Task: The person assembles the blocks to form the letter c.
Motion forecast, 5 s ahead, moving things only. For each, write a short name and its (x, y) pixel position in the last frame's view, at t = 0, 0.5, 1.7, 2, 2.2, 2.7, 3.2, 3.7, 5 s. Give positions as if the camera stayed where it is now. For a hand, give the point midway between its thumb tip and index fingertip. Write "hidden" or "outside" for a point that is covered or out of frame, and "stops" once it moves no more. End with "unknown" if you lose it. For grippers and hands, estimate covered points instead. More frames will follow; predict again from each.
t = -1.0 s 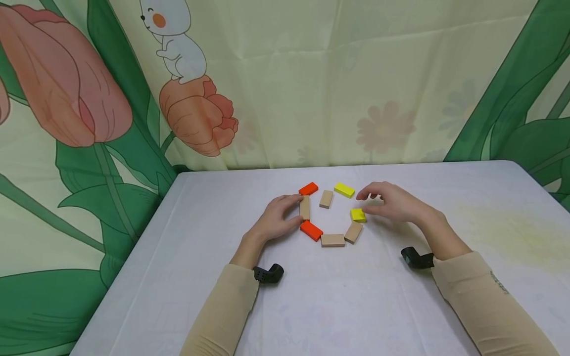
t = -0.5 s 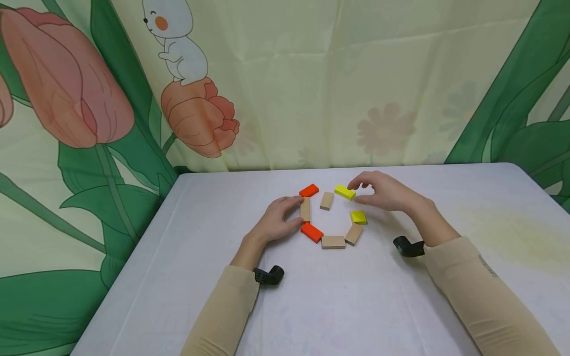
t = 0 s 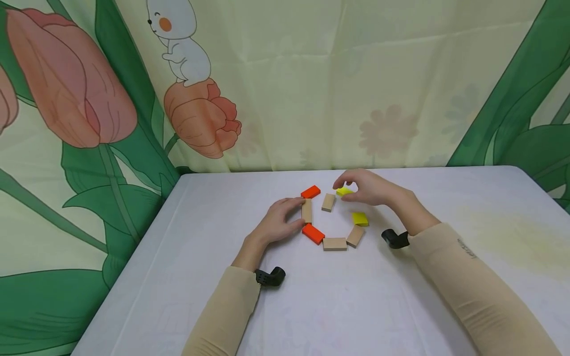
plain wooden block: (329, 202) (328, 201) (330, 206) (329, 199) (330, 194) (329, 186) stops
right hand: (343, 195) (334, 199) (334, 206) (333, 200) (334, 194) (333, 186) (331, 183) (331, 185) (330, 188)

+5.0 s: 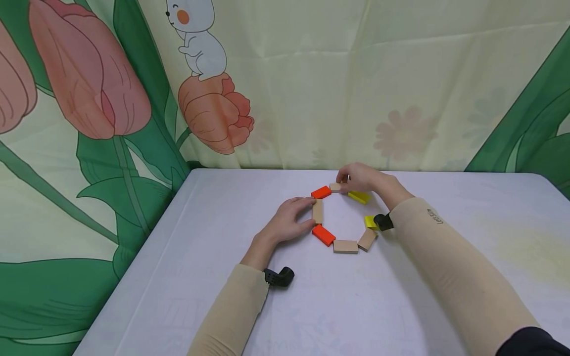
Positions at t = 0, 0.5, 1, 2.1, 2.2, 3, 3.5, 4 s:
right hand: (342, 189) (347, 186) (357, 186) (362, 196) (364, 196) (361, 193) (366, 193) (372, 193)

